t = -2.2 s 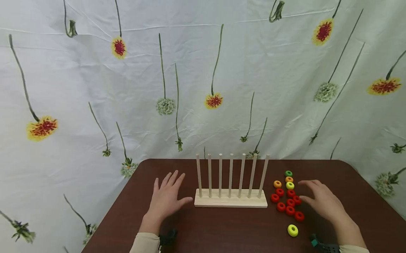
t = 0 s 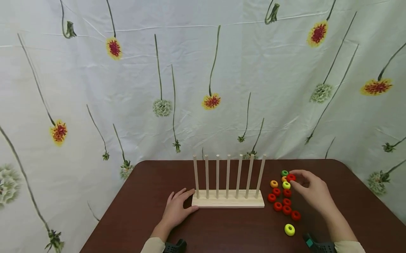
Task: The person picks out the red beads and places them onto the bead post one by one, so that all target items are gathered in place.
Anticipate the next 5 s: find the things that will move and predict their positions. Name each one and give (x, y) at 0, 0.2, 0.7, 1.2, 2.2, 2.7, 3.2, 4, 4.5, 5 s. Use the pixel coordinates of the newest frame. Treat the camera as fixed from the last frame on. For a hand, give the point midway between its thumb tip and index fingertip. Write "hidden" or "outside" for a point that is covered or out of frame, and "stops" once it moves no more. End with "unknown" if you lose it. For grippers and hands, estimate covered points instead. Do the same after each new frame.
red ring bead: (291, 178) (287, 169) (281, 160) (276, 155) (267, 155) (266, 156) (266, 158) (264, 164) (263, 168) (263, 171)
right hand: (281, 177) (278, 169) (272, 160) (265, 155) (258, 154) (256, 156) (256, 158) (256, 163) (255, 167) (254, 170)

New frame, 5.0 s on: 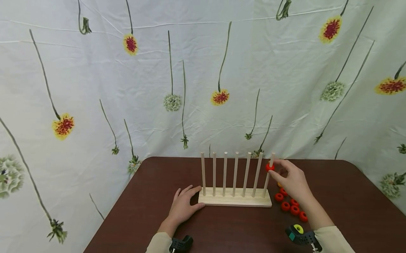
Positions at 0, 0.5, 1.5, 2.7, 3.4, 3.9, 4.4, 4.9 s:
red ring bead: (270, 168) (269, 172) (267, 182) (265, 191) (264, 194) stops
right hand: (261, 167) (260, 171) (258, 181) (256, 190) (255, 193) (255, 194) (258, 189) (265, 187)

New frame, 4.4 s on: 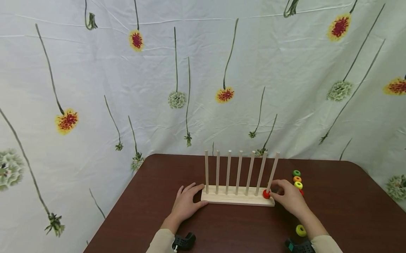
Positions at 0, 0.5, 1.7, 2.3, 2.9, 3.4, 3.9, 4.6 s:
red ring bead: hidden hidden (283, 196) (284, 195) (284, 192) (283, 187) (284, 183) (285, 173)
right hand: (261, 189) (268, 186) (272, 194) (272, 196) (272, 191) (272, 187) (272, 182) (274, 173)

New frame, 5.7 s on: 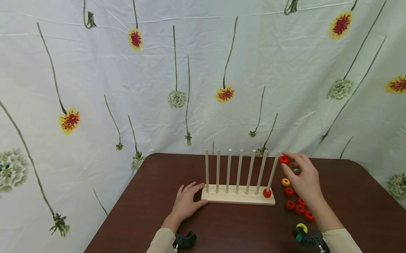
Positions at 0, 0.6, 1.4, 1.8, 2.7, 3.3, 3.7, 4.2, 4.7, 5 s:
red ring bead: (284, 160) (285, 155) (284, 150) (281, 150) (278, 153) (277, 158) (277, 161) (275, 165) (274, 167) (274, 170)
right hand: (274, 159) (275, 153) (275, 148) (272, 148) (269, 152) (267, 158) (267, 161) (267, 164) (265, 167) (265, 170)

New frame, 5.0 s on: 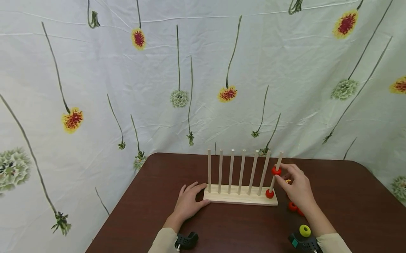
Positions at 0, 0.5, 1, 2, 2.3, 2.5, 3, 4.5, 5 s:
red ring bead: (277, 171) (276, 172) (275, 176) (273, 184) (272, 186) stops
right hand: (268, 171) (267, 172) (266, 176) (263, 185) (262, 187) (262, 188) (262, 190) (274, 181) (286, 182)

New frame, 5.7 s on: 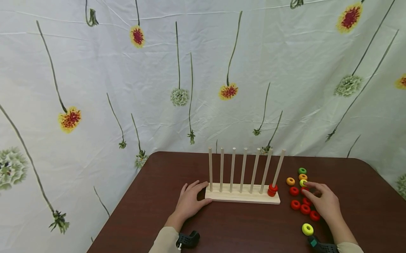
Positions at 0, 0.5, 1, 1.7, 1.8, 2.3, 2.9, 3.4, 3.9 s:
red ring bead: (305, 190) (305, 191) (305, 190) (305, 190) (305, 190) (305, 188) (306, 185) (306, 183) (304, 181)

